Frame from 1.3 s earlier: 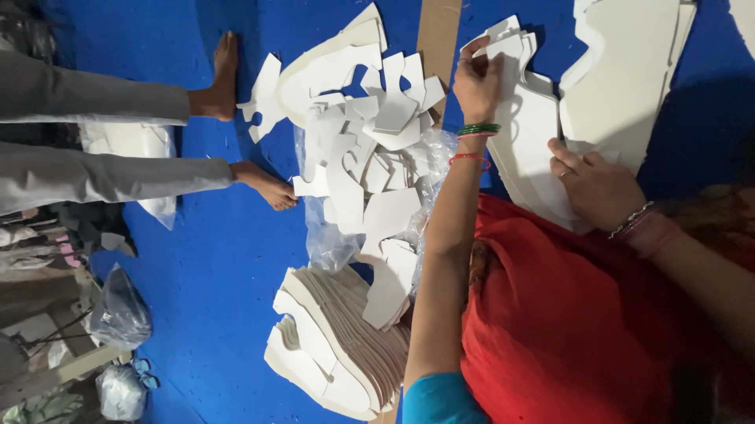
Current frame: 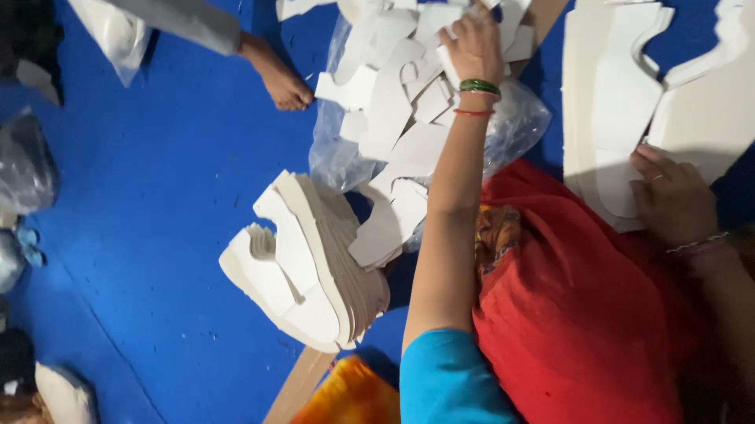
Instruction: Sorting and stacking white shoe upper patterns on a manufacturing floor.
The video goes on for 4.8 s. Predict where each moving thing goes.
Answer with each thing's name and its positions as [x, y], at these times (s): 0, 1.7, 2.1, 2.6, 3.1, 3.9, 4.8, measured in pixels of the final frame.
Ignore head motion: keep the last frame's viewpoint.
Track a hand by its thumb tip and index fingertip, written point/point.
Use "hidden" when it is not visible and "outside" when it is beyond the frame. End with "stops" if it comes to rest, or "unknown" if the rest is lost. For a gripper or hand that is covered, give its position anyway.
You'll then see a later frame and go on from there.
bunch of white cut pattern pieces: [478, 29] [627, 103] [602, 88] [544, 74] [582, 90] [406, 107] hidden
white curved side panel: hidden hidden hidden hidden hidden [555, 122] outside
left hand: [486, 37]/[479, 10] [600, 170]/[612, 98] [579, 125]/[560, 74] [496, 106]/[480, 78] [572, 148]/[577, 122] [319, 124]/[330, 113] [659, 193]/[699, 145]

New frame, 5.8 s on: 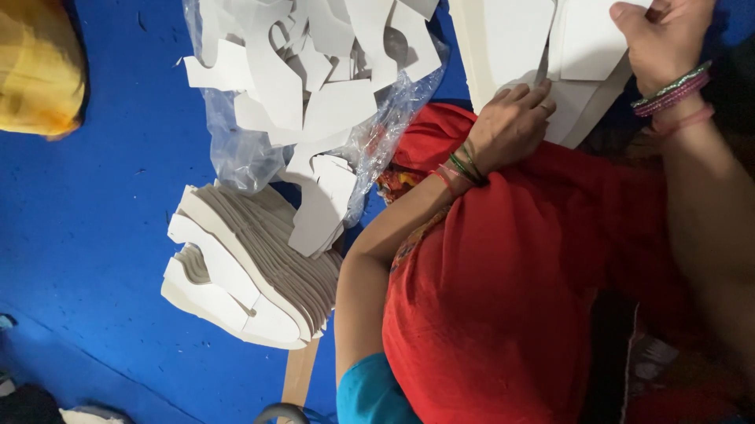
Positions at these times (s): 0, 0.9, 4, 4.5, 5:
white curved side panel: [592, 33] [584, 36] outside outside hidden
left hand: [542, 122]/[550, 104] [533, 106]/[559, 67] [588, 63]/outside [581, 60]/outside [582, 44]/outside
right hand: [616, 7]/[626, 8] [611, 19]/[620, 29] unknown

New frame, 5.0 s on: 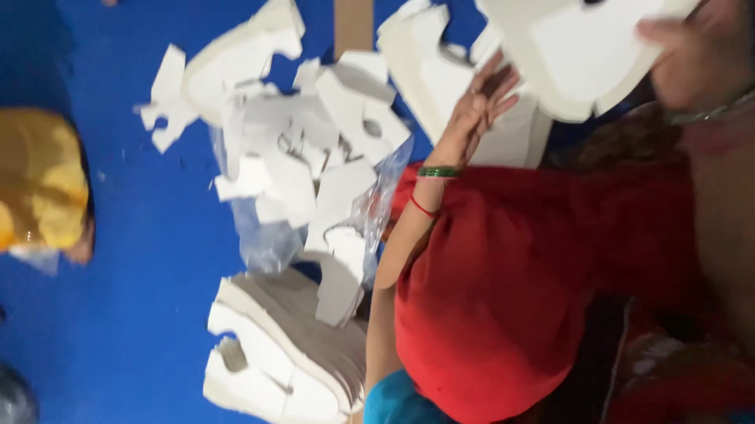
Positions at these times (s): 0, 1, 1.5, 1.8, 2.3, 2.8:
cream shoe upper with white toe piece: outside [444, 153] stops
white curved side panel: hidden hidden [331, 132] [146, 226] [201, 211] [309, 176]
left hand: [494, 104]/[503, 67] [307, 106]/[306, 117] [320, 144]/[317, 139] [173, 252]/[178, 243] [186, 241]/[202, 240] [271, 218]/[268, 215]

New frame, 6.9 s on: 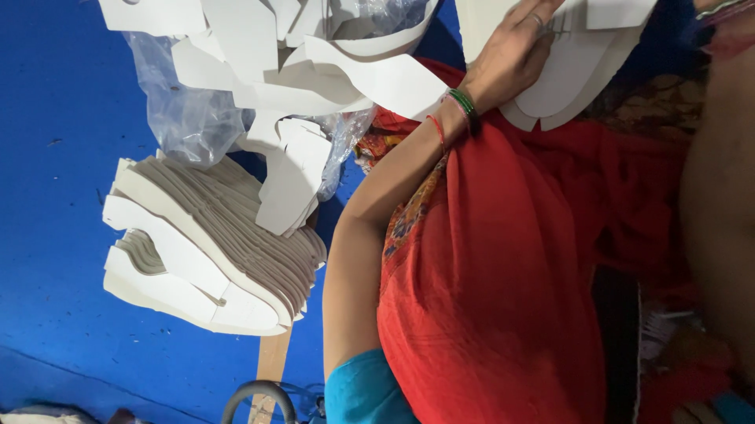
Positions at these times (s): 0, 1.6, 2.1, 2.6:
left hand: [543, 39]/outside [543, 53]/outside [542, 54]/outside [539, 51]/[553, 2]

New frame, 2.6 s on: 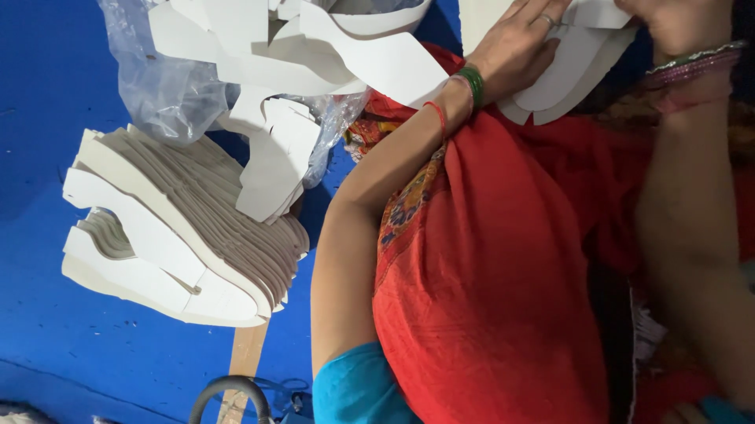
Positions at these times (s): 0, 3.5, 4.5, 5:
white curved side panel: [598, 12] outside stops
left hand: [551, 43]/outside [578, 43]/outside [569, 47]/outside [562, 38]/outside

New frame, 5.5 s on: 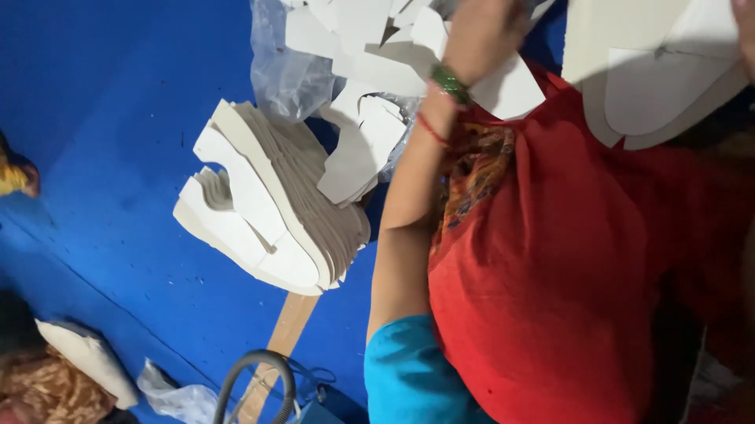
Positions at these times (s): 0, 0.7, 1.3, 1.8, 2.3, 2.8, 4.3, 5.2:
white curved side panel: [501, 82] [655, 53] [620, 26] outside [646, 29] [636, 37] [648, 21] outside
left hand: [525, 15]/[528, 5] outside [571, 28]/[580, 29] outside [634, 9]/[603, 10] [631, 11]/[603, 16] outside unknown

